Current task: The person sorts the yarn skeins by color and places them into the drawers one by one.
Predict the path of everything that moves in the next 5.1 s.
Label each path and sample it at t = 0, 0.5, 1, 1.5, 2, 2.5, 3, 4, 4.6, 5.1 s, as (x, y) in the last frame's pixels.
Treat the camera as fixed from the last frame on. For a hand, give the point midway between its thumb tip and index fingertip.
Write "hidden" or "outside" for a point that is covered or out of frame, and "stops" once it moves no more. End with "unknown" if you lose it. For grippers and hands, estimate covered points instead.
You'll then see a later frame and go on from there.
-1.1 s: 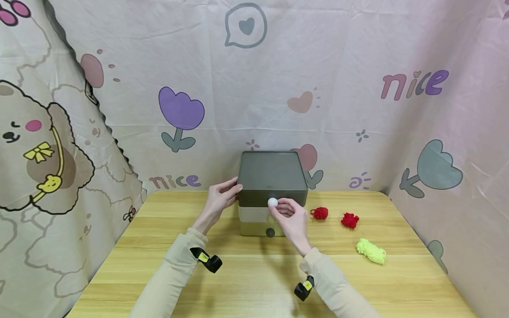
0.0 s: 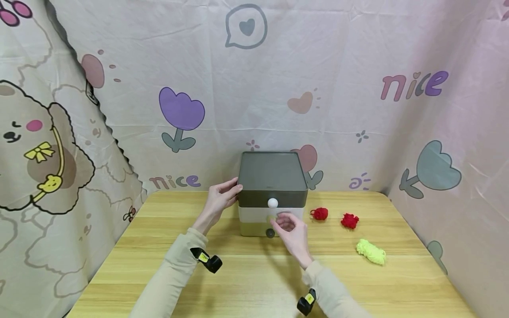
white drawer with yellow knob: (271, 216) (271, 216) (271, 215) (271, 215) (271, 215) (271, 217) (271, 221) (271, 227) (272, 232) (272, 234)
right hand: (268, 222) (267, 225) (265, 225) (265, 224) (265, 225) (265, 228) (266, 233) (266, 247) (267, 254) (267, 257)

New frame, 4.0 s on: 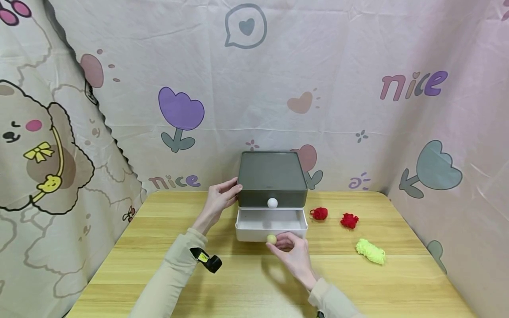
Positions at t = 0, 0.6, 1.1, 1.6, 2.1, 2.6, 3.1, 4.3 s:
right hand: (266, 247) (267, 254) (267, 257) (267, 257) (273, 256) (297, 247) (317, 230) (316, 213)

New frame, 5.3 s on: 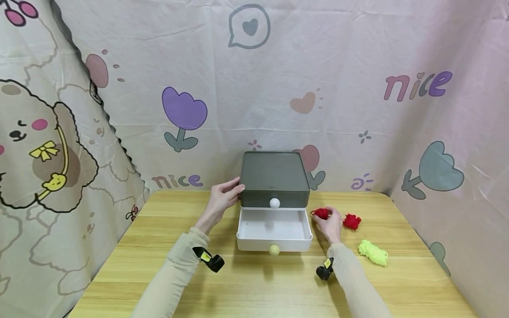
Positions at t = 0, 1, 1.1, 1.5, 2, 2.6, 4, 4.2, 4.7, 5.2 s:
red yarn skein: (321, 214) (321, 213) (321, 213) (321, 212) (309, 217) (289, 218) (250, 231) stops
right hand: (317, 214) (317, 214) (317, 213) (316, 212) (303, 217) (283, 220) (261, 221) (263, 222) (269, 221) (289, 218)

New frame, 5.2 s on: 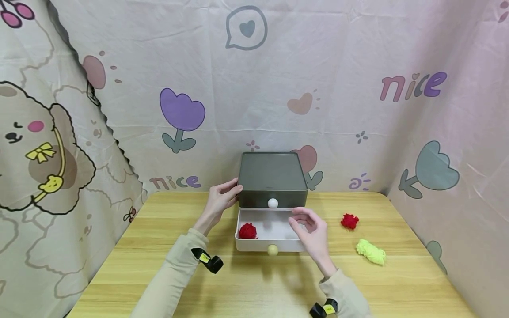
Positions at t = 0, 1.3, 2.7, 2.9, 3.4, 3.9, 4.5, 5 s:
red yarn skein: (350, 222) (348, 221) (349, 220) (349, 220) (348, 219) (344, 217) (332, 211) (319, 211)
right hand: (287, 218) (341, 220) (348, 221) (348, 221) (347, 220) (342, 216) (328, 211) (314, 211)

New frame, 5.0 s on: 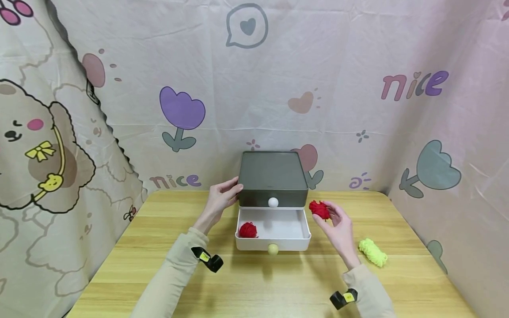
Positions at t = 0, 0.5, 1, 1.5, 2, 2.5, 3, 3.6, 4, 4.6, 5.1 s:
red yarn skein: (320, 210) (306, 214) (299, 216) (289, 234) stops
right hand: (315, 211) (303, 216) (294, 218) (295, 218) (298, 220) (299, 225) (288, 244) (272, 254) (268, 255) (267, 256) (267, 251)

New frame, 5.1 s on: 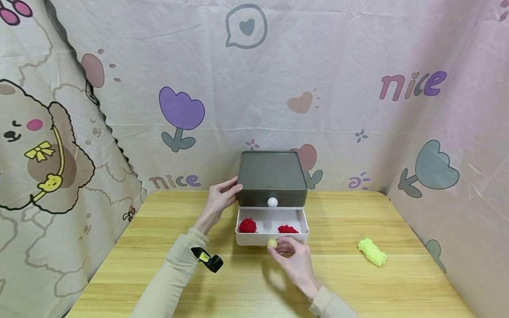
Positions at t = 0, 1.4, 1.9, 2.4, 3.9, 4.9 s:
white drawer with yellow knob: (272, 229) (271, 219) (271, 216) stops
right hand: (266, 251) (265, 230) (266, 225) (265, 223) (267, 237) (265, 237)

